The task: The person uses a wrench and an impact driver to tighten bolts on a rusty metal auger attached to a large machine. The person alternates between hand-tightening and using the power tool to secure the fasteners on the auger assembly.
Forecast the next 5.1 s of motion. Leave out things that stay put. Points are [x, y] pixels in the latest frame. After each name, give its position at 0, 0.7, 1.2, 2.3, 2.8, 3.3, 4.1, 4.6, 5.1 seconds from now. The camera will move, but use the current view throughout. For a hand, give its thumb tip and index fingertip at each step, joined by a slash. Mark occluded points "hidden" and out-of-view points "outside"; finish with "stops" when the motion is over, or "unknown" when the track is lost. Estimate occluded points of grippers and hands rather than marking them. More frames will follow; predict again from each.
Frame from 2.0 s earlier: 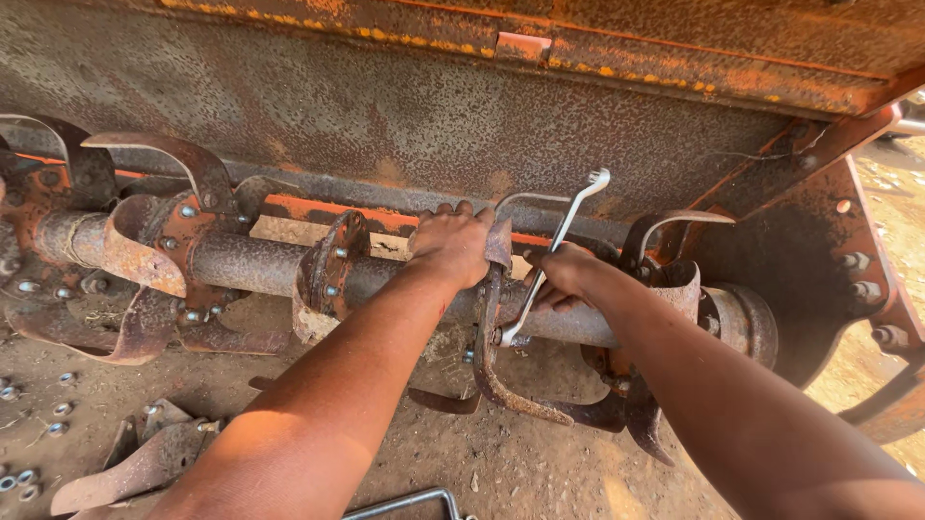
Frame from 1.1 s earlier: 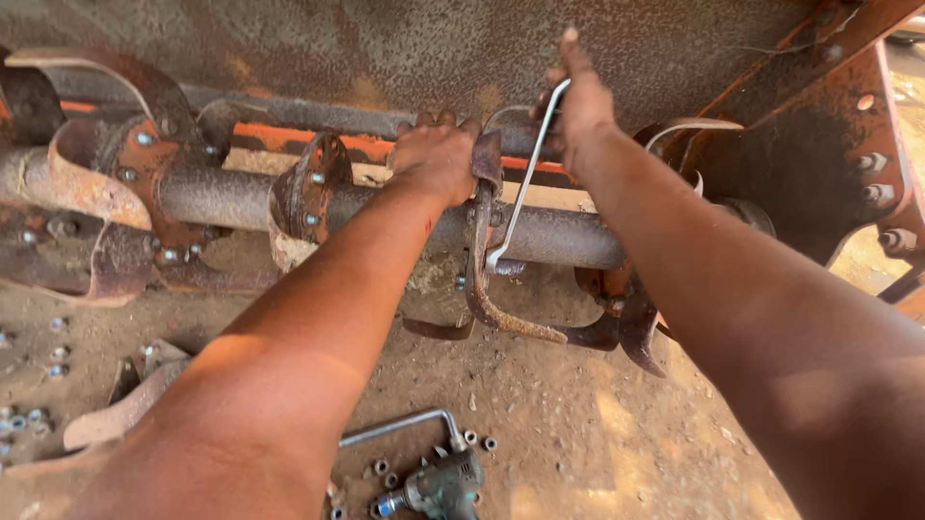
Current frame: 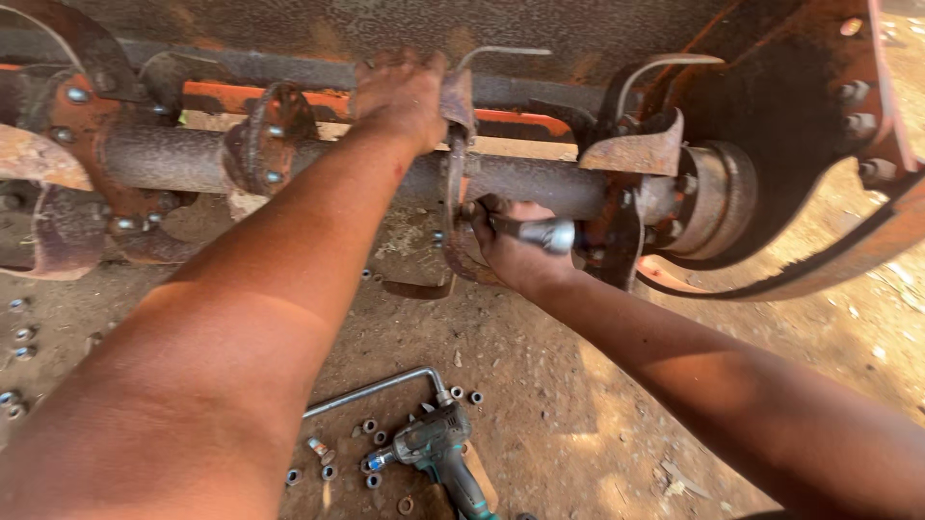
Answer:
silver offset ring wrench: [517, 228] [522, 124] [518, 100] [527, 297] [539, 316] [524, 132] [516, 117] [515, 120] [496, 295]
left hand: [443, 132]/[438, 58] [444, 124]/[444, 56] [426, 126]/[434, 54] [429, 124]/[434, 65] [439, 120]/[442, 58] [431, 132]/[435, 60] [425, 134]/[433, 65] [420, 136]/[434, 61] [430, 137]/[436, 67]
right hand: [479, 211]/[489, 221] [490, 160]/[490, 181] [487, 143]/[488, 163] [502, 271]/[513, 271] [497, 284]/[512, 284] [512, 78]/[491, 126] [514, 44]/[503, 83] [508, 50]/[503, 93] [468, 326]/[487, 315]

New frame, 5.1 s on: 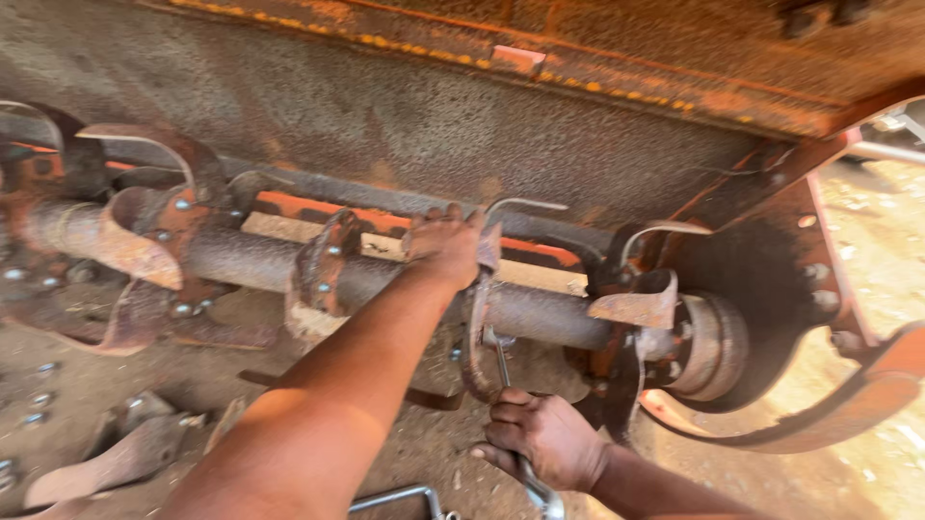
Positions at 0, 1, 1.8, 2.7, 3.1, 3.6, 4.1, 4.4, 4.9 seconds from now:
silver offset ring wrench: [516, 423] [536, 259] [537, 431] [536, 261] [512, 413] [579, 351] [540, 271] [551, 260] [551, 266]
right hand: [487, 452]/[506, 442] [532, 202]/[517, 231] [514, 444]/[530, 441] [536, 199]/[528, 228] [495, 460]/[493, 452] [545, 338]/[543, 340] [545, 203]/[531, 230] [541, 194]/[535, 225] [562, 197]/[548, 228]

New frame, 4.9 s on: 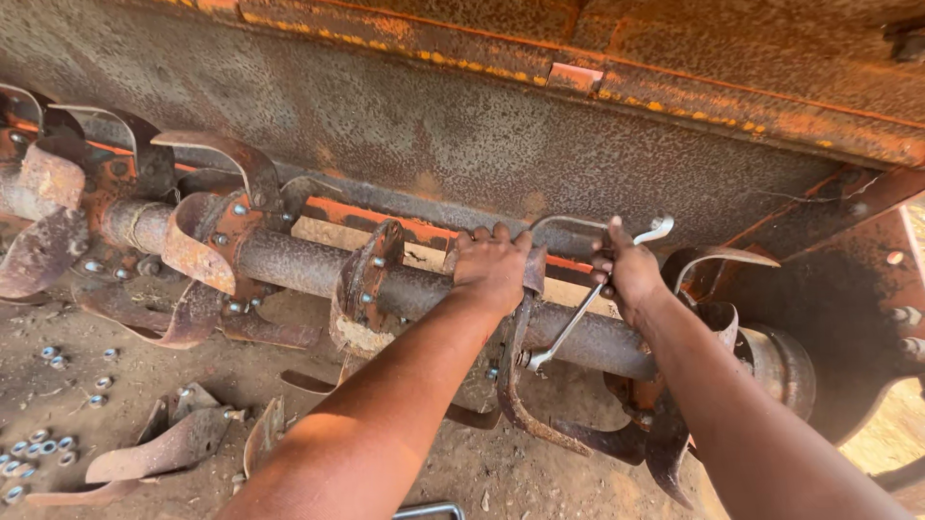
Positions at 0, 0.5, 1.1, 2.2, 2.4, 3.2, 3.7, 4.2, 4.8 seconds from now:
silver offset ring wrench: [596, 292] [609, 324] [592, 478] [580, 430] [596, 332] [580, 306] [542, 443] [603, 372] [588, 291]
left hand: [501, 284]/[518, 241] [507, 294]/[520, 243] [512, 289]/[522, 237] [508, 291]/[515, 239] [498, 297]/[514, 241] [504, 298]/[519, 239] [504, 286]/[517, 242] [513, 277]/[525, 224] [506, 290]/[523, 237]
right hand: [613, 220]/[595, 252] [585, 303]/[578, 346] [578, 466]/[559, 439] [557, 426]/[561, 434] [611, 261]/[589, 299] [612, 241]/[598, 277] [515, 513]/[530, 500] [595, 325]/[591, 348] [631, 204]/[608, 232]

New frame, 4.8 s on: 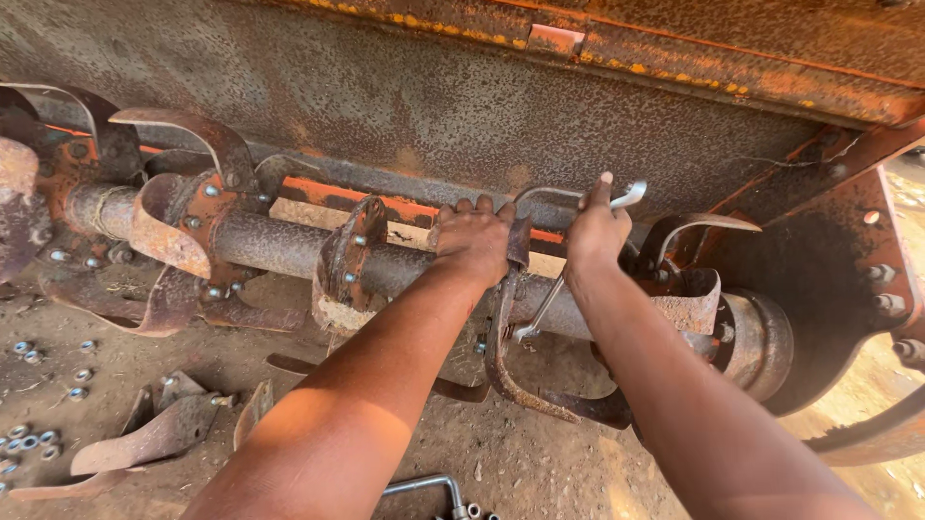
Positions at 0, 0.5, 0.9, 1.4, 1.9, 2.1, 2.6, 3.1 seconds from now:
silver offset ring wrench: [572, 264] [587, 360] [583, 444] [582, 272] [563, 269] [576, 298] [557, 446] [657, 305]
left hand: [490, 266]/[505, 211] [496, 259]/[511, 212] [498, 256]/[512, 207] [485, 273]/[504, 215] [496, 268]/[509, 218] [506, 270]/[513, 218] [492, 273]/[514, 216] [509, 228]/[510, 189]
right hand: [614, 174]/[591, 203] [540, 341]/[543, 316] [520, 497]/[548, 485] [616, 185]/[595, 227] [587, 178]/[567, 211] [581, 246]/[572, 285] [521, 508]/[535, 485] [693, 221]/[662, 273]

